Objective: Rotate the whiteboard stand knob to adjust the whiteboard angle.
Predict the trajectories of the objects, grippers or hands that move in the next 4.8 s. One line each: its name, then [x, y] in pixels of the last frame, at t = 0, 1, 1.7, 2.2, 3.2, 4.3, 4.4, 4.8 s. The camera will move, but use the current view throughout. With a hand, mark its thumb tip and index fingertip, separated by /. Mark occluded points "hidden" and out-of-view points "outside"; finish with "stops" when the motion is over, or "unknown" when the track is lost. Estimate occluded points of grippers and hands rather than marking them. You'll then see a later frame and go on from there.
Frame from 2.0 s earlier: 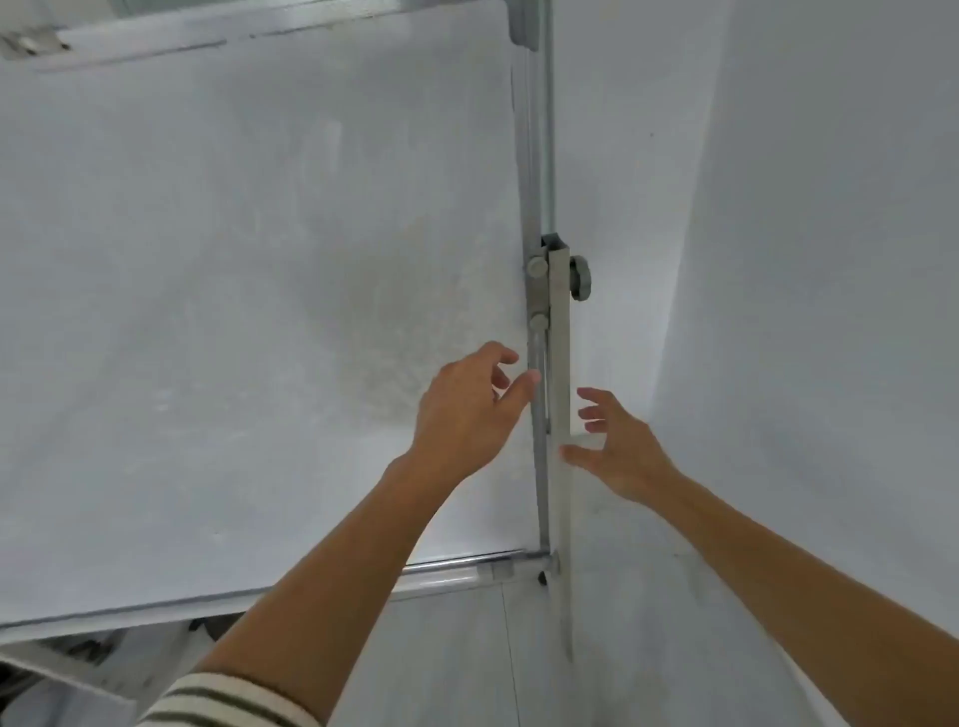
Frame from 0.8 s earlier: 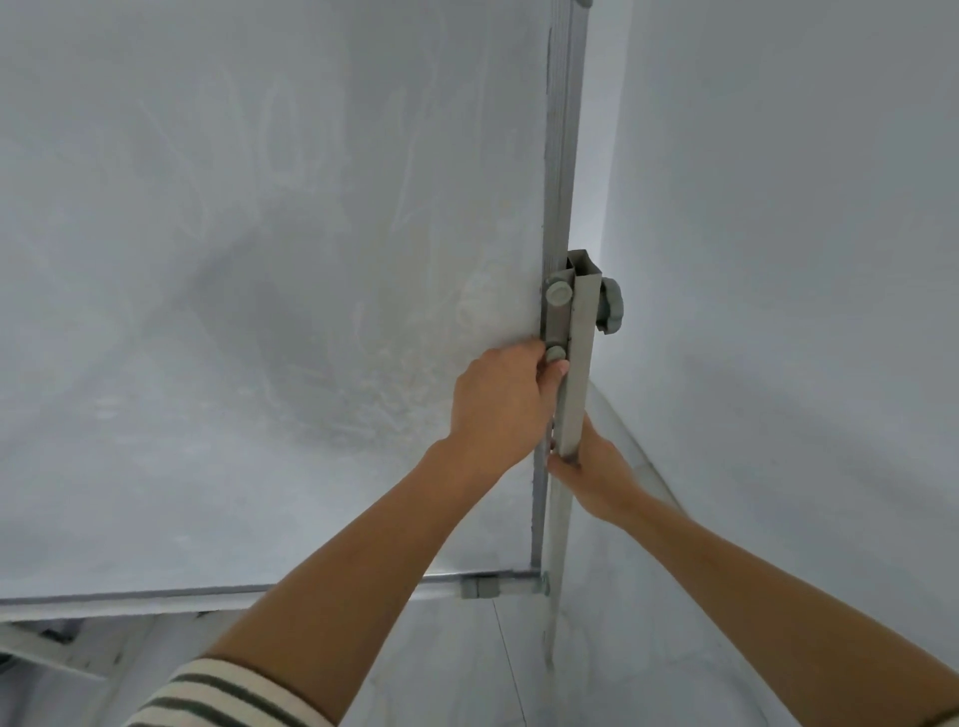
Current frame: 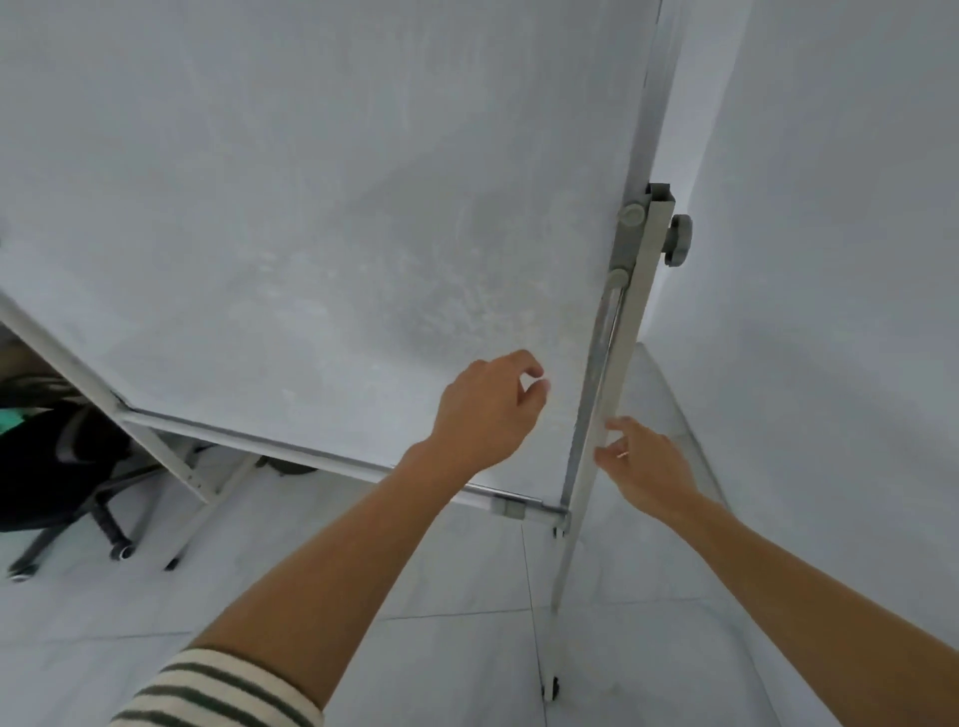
whiteboard on wheeled stand: [322, 225] [322, 225] [322, 225] [322, 225] [166, 270] outside outside outside
left hand: [545, 375]/[541, 370] outside outside outside outside outside outside outside
right hand: [597, 449]/[605, 427] [176, 484]/[169, 477] outside outside outside outside outside outside

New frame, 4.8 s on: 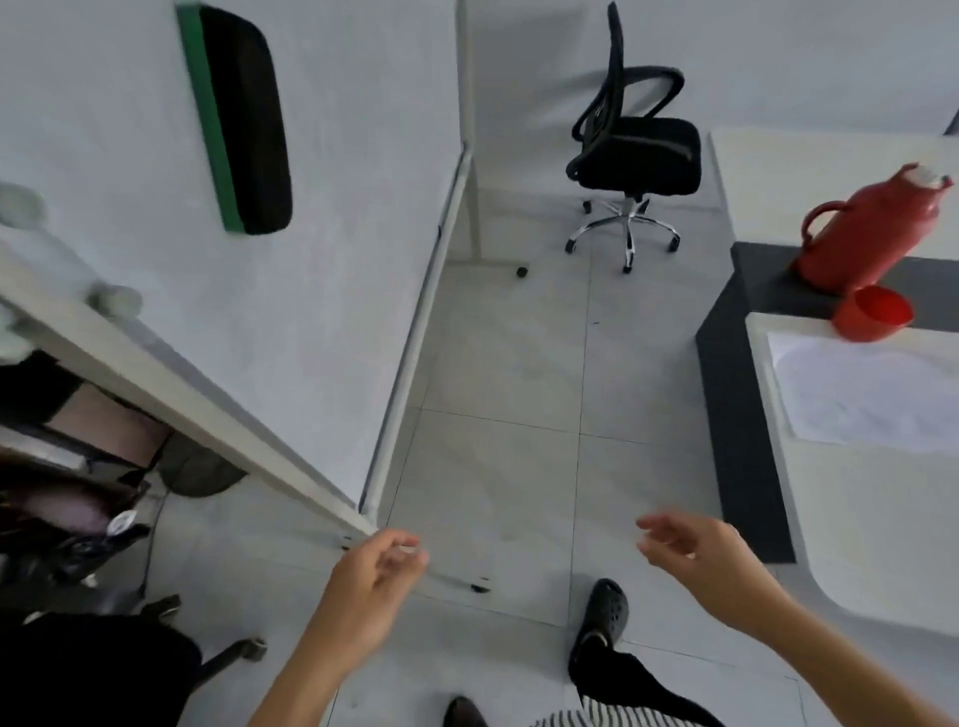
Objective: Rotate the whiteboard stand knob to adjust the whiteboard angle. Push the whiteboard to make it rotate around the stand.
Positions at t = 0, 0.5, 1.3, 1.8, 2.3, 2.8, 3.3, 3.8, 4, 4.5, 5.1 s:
whiteboard on wheeled stand: [285, 225] [285, 225] [285, 225] [285, 225] outside outside outside outside outside outside outside
left hand: [426, 556]/[428, 547] [555, 352]/[554, 347] [533, 57]/[529, 69] outside outside outside outside outside outside outside outside
right hand: [638, 548]/[634, 536] [710, 354]/[709, 341] [629, 121]/[627, 114] [551, 9]/[546, 9] outside outside [296, 3]/[280, 2] [262, 16]/[244, 22] [258, 11]/[233, 20] [255, 17]/[244, 28] [235, 48]/[223, 46]

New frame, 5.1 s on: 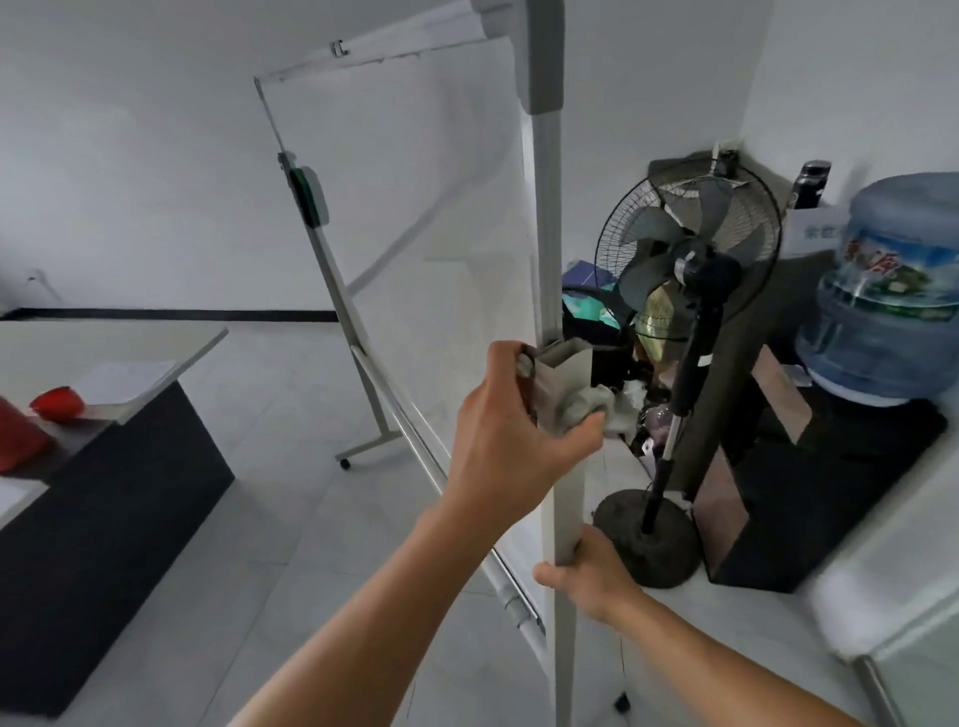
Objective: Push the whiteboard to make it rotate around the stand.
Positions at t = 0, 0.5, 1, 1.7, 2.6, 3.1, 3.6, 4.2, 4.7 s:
whiteboard on wheeled stand: [427, 255] [374, 213] [331, 182] [289, 150] [245, 133] [234, 138] [200, 131] [159, 137] [125, 142]
left hand: [607, 415]/[542, 366] [459, 266]/[425, 242] [387, 218]/[368, 210] [334, 176]/[309, 159] [281, 156]/[260, 145] [262, 154]/[247, 149] [236, 148]/[220, 148] [197, 149]/[183, 149] [162, 149]/[146, 149]
right hand: [538, 576]/[559, 566] [442, 406]/[448, 385] [388, 325]/[393, 312] [341, 261]/[344, 254] [283, 203]/[290, 200] [264, 194]/[268, 191] [239, 190]/[244, 187] [210, 201]/[220, 208] [179, 202]/[175, 206]

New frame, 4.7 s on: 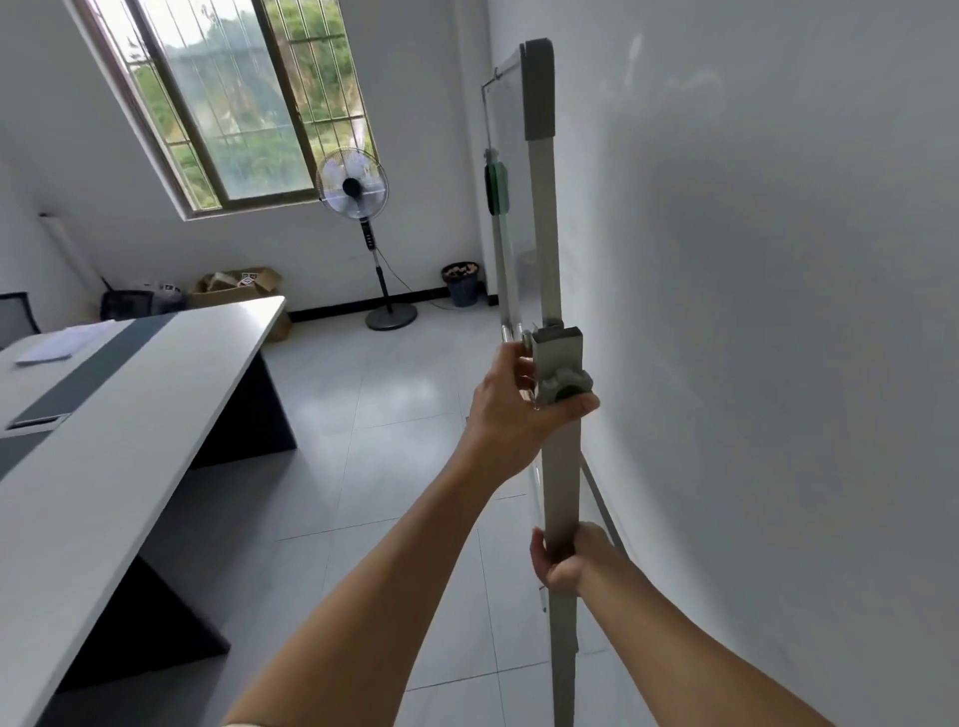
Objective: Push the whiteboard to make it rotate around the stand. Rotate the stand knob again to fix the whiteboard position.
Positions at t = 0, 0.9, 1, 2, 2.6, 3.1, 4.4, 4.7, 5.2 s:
whiteboard on wheeled stand: [527, 270] [488, 177] [488, 174] [473, 149] [600, 268] [600, 268] [600, 268] [600, 268] [488, 168]
left hand: [598, 397]/[549, 352] [520, 220]/[499, 211] [516, 213]/[497, 203] [501, 174]/[486, 171] [431, 254]/[430, 254] [359, 291]/[358, 293] [386, 215]/[386, 216] [421, 181]/[423, 185] [446, 146]/[450, 156]
right hand: [560, 527]/[541, 527] [512, 331]/[500, 333] [515, 327]/[503, 336] [487, 233]/[501, 236] [468, 280]/[472, 285] [412, 287]/[415, 291] [419, 213]/[419, 210] [435, 202]/[438, 204] [446, 184]/[445, 192]

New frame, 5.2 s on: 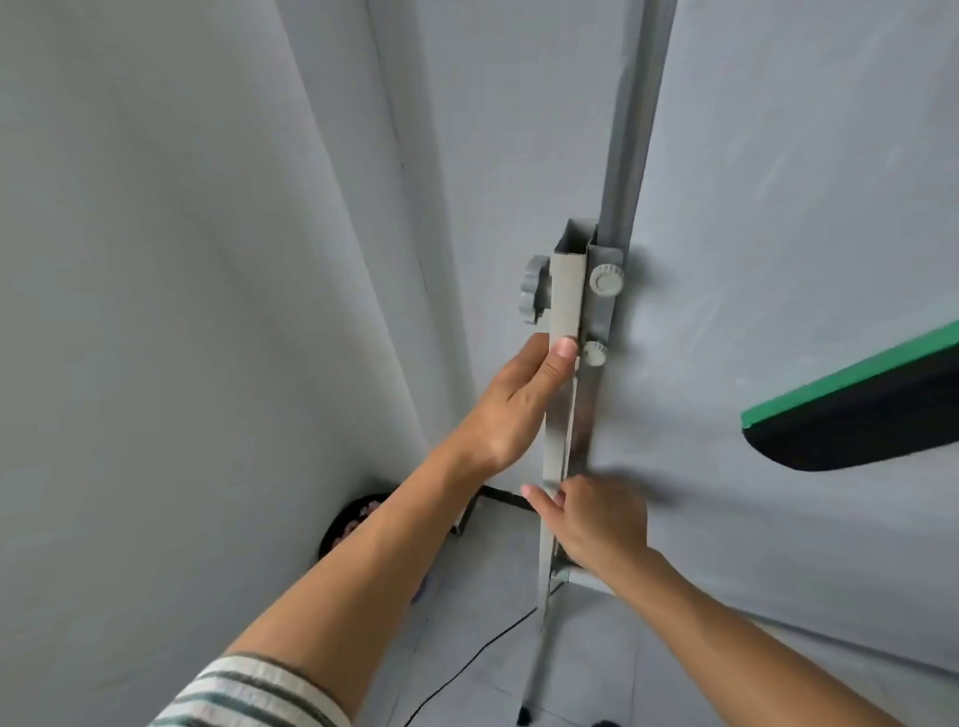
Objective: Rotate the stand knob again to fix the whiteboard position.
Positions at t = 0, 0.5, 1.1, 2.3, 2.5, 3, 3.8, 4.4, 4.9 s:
whiteboard on wheeled stand: [787, 322] [932, 416] hidden hidden hidden hidden [545, 318] stops
left hand: [574, 333]/[586, 369] [603, 450]/[562, 484] unknown
right hand: [527, 482]/[570, 520] [547, 555]/[574, 572] outside unknown

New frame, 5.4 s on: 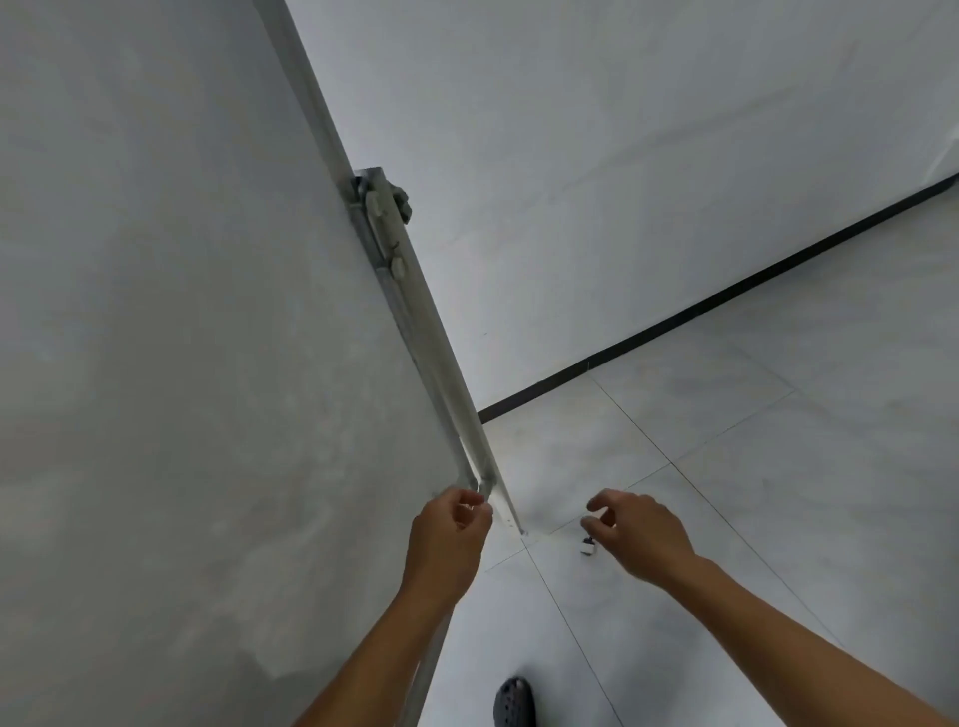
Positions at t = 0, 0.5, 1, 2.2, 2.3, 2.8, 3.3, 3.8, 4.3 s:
whiteboard on wheeled stand: [202, 375] [202, 375] [301, 287] outside hidden hidden hidden hidden hidden
left hand: [486, 506]/[488, 506] [464, 366]/[462, 363] [438, 276]/[439, 293] [100, 581]/[124, 606] [55, 629]/[82, 662] outside outside outside outside
right hand: [582, 516]/[588, 507] [497, 350]/[488, 339] [483, 361]/[427, 351] [271, 612]/[236, 611] [253, 643]/[220, 638] outside outside outside outside

